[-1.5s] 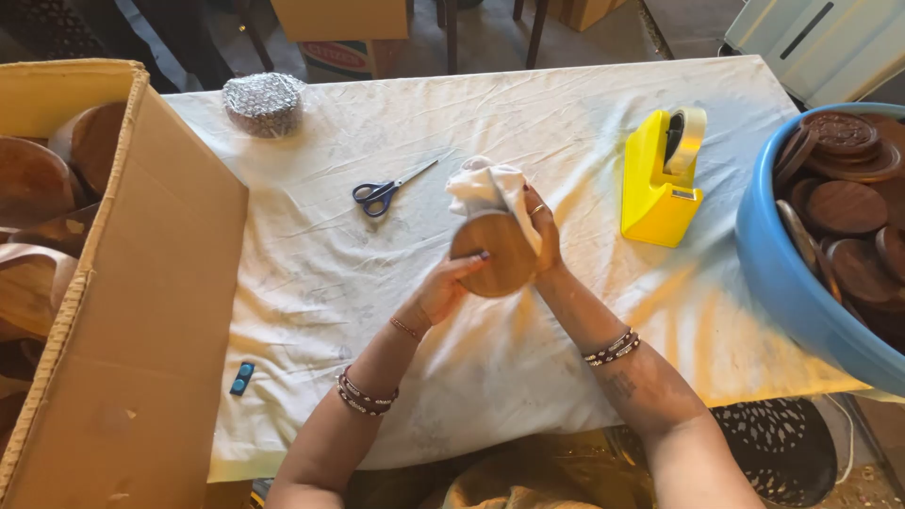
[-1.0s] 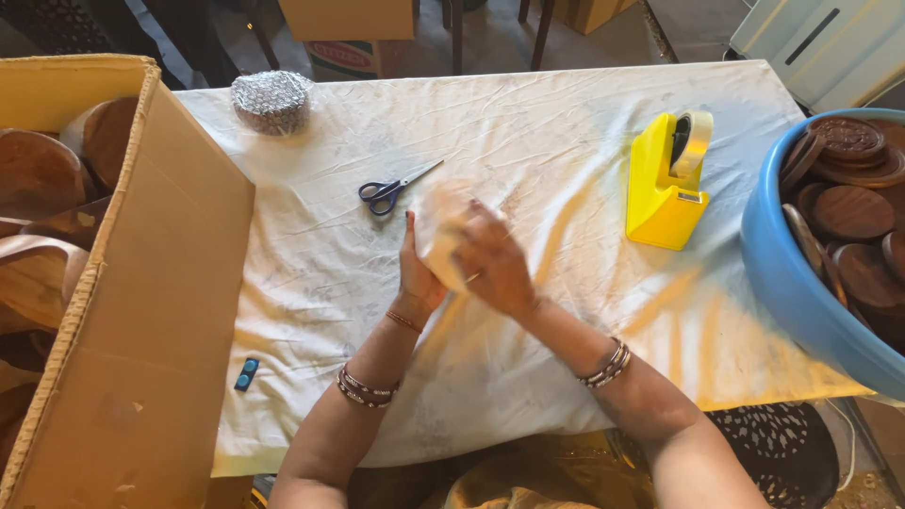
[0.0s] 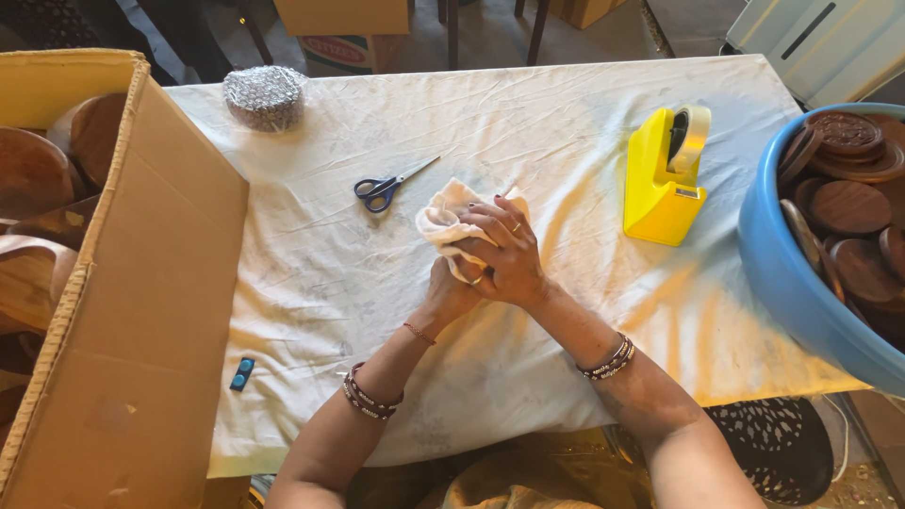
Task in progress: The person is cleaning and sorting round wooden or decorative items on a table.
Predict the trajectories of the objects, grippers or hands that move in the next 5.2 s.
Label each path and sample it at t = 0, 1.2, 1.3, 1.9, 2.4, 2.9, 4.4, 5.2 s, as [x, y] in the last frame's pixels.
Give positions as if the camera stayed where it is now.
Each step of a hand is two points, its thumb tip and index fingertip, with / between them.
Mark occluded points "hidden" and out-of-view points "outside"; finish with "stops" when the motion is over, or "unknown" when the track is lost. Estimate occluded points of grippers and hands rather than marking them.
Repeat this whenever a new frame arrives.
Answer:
round wooden coaster holder: [464, 252] [456, 221] [437, 219] [504, 241] [488, 254] [485, 252] [495, 232] [498, 238]
white cleaning cloth: [455, 219] [482, 194] [464, 193] [487, 198] [489, 196] [485, 197] [499, 186] [484, 197]
left hand: [500, 272]/[493, 241] [482, 247]/[471, 240] [456, 223]/[463, 207] [517, 284]/[510, 235] [489, 253]/[493, 236] [484, 242]/[490, 231] [495, 263]/[501, 241] [491, 282]/[495, 244]
right hand: [456, 254]/[457, 231] [494, 218]/[493, 175] [474, 229]/[473, 191] [535, 182]/[492, 185] [523, 193]/[502, 186] [516, 195]/[496, 186] [528, 187]/[512, 171] [516, 197]/[501, 187]

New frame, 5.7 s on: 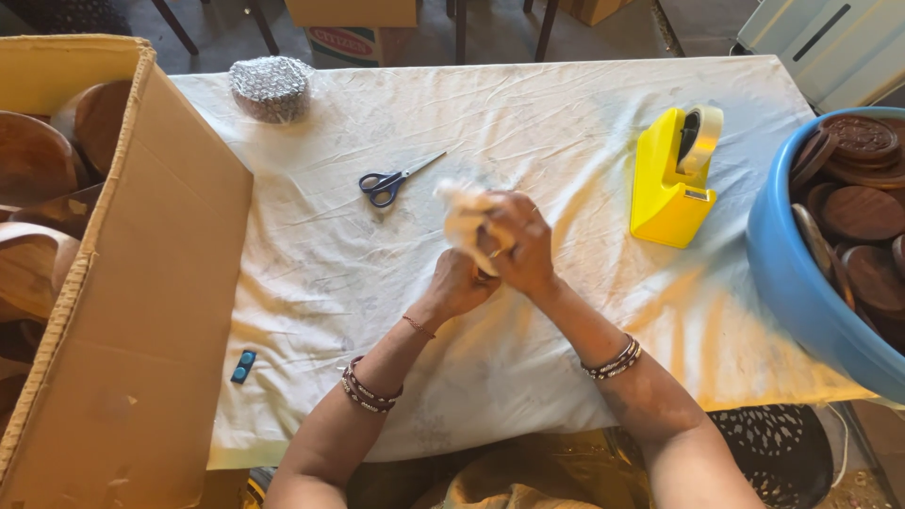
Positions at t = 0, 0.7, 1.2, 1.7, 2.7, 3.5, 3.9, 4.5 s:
round wooden coaster holder: [484, 252] [457, 244] [474, 237] [455, 228] [479, 233] [452, 222] [475, 224] [471, 223]
white cleaning cloth: [468, 222] [459, 210] [505, 217] [472, 251] [492, 285] [466, 239] [478, 272] [491, 273]
left hand: [496, 279]/[496, 265] [420, 209]/[460, 193] [464, 229]/[472, 221] [429, 211]/[453, 186] [471, 238]/[482, 194] [433, 208]/[448, 180] [476, 235]/[456, 180] [465, 225]/[466, 184]
right hand: [479, 228]/[478, 212] [455, 248]/[453, 215] [510, 194]/[483, 189] [468, 243]/[465, 229] [481, 254]/[465, 233] [473, 253]/[465, 242] [485, 249]/[472, 215] [499, 226]/[482, 211]

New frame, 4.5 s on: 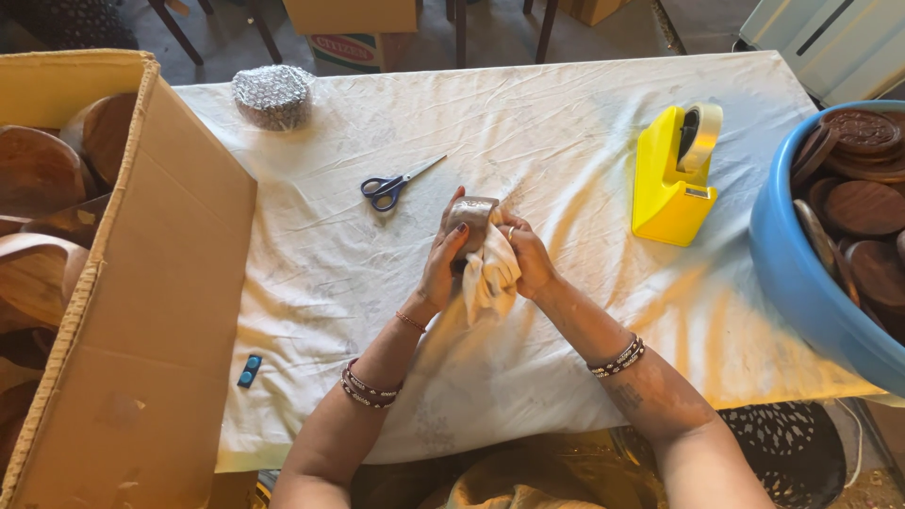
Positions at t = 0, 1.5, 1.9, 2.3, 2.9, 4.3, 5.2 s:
round wooden coaster holder: [468, 226] [405, 209] [441, 223] [465, 248] [437, 222] [469, 225] [464, 224]
white cleaning cloth: [489, 276] [438, 238] [484, 207] [474, 201] [475, 202] [478, 284] [492, 282]
left hand: [463, 228]/[463, 188] [383, 205]/[419, 178] [404, 201]/[446, 185] [451, 223]/[470, 201] [415, 206]/[450, 189] [453, 224]/[468, 196] [451, 223]/[455, 189]
right hand: [496, 229]/[479, 215] [459, 252]/[452, 234] [500, 217]/[494, 200] [484, 234]/[474, 206] [473, 241]/[470, 216] [483, 263]/[460, 249] [486, 255]/[466, 243]

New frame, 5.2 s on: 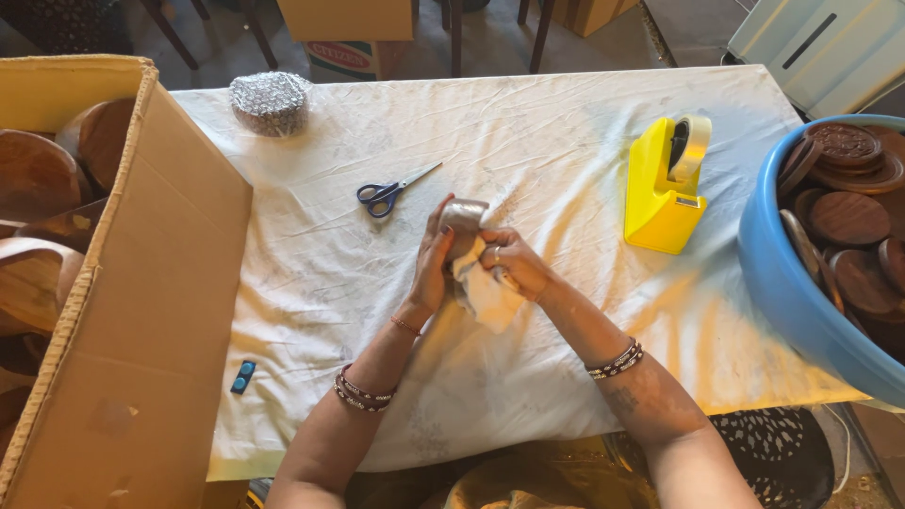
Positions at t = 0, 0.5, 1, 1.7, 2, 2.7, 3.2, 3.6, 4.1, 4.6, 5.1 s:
round wooden coaster holder: [461, 229] [464, 238] [490, 248] [464, 237] [446, 225] [479, 249] [404, 223] [446, 234] [469, 242] [452, 235] [463, 255]
white cleaning cloth: [488, 287] [493, 218] [507, 189] [499, 216] [487, 238] [494, 197] [482, 216] [485, 202] [486, 238] [487, 274] [480, 220]
left hand: [449, 229]/[452, 195] [452, 230]/[458, 198] [487, 253]/[480, 205] [465, 235]/[448, 194] [432, 227]/[425, 192] [485, 252]/[475, 203] [392, 210]/[366, 193] [426, 220]/[424, 193] [473, 245]/[455, 198] [445, 229]/[443, 198] [460, 236]/[465, 209]
right hand: [482, 260]/[463, 248] [496, 234]/[490, 188] [492, 229]/[503, 184] [498, 216]/[506, 188] [485, 218]/[487, 200] [501, 230]/[503, 202] [479, 259]/[473, 216] [500, 228]/[503, 203] [468, 267]/[476, 235] [481, 265]/[463, 251] [489, 232]/[482, 214]

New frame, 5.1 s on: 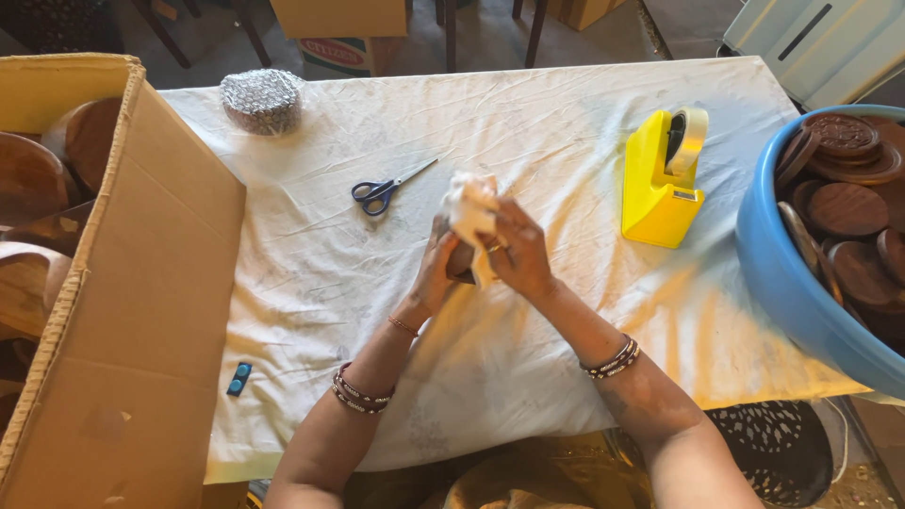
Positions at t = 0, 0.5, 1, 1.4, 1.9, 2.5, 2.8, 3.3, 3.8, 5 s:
round wooden coaster holder: [458, 250] [432, 220] [468, 238] [462, 242] [466, 234] [397, 212] [428, 216] [464, 228] [464, 225] [470, 232]
white cleaning cloth: [474, 215] [489, 232] [492, 189] [482, 199] [493, 186] [475, 229] [454, 213] [475, 261] [476, 257] [495, 232]
left hand: [454, 231]/[459, 205] [414, 218]/[404, 186] [469, 245]/[450, 199] [446, 227]/[439, 202] [439, 226]/[468, 217] [364, 216]/[395, 189] [407, 208]/[438, 196] [464, 233]/[460, 201] [459, 229]/[462, 202] [466, 236]/[458, 191]
right hand: [482, 227]/[476, 209] [482, 211]/[491, 207] [499, 219]/[502, 195] [482, 219]/[483, 206] [492, 209]/[499, 208] [500, 270]/[474, 246] [487, 238]/[471, 221] [482, 259]/[468, 238] [476, 255]/[468, 237] [497, 223]/[494, 200]

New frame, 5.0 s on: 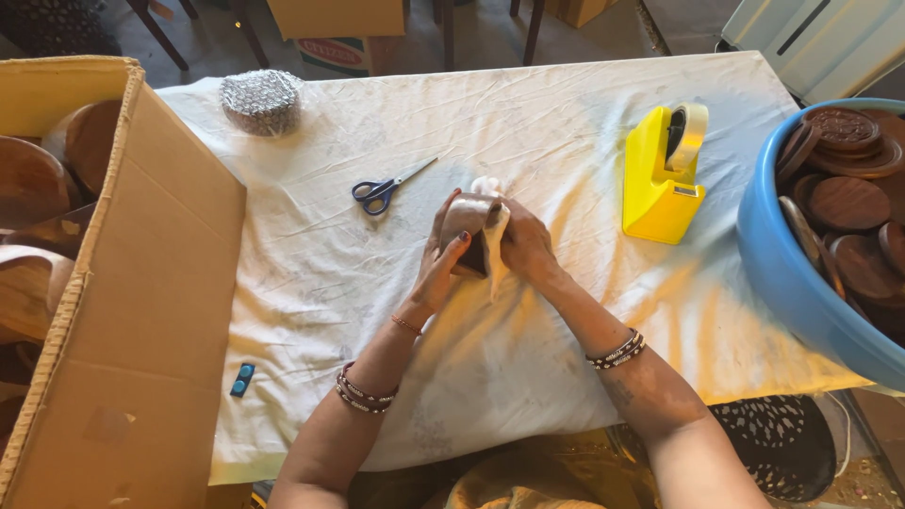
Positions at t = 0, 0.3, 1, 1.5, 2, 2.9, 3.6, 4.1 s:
round wooden coaster holder: [468, 230] [461, 239] [459, 221] [464, 222] [464, 222] [463, 220] [453, 215] [469, 231]
white cleaning cloth: [493, 230] [478, 204] [473, 252] [480, 291] [476, 283] [471, 280] [476, 271] [490, 207]
right hand: [495, 221]/[492, 198] [495, 233]/[486, 201] [478, 244]/[474, 223] [473, 260]/[457, 247] [475, 257]/[460, 241] [472, 255]/[458, 246] [486, 236]/[469, 218] [502, 220]/[500, 185]

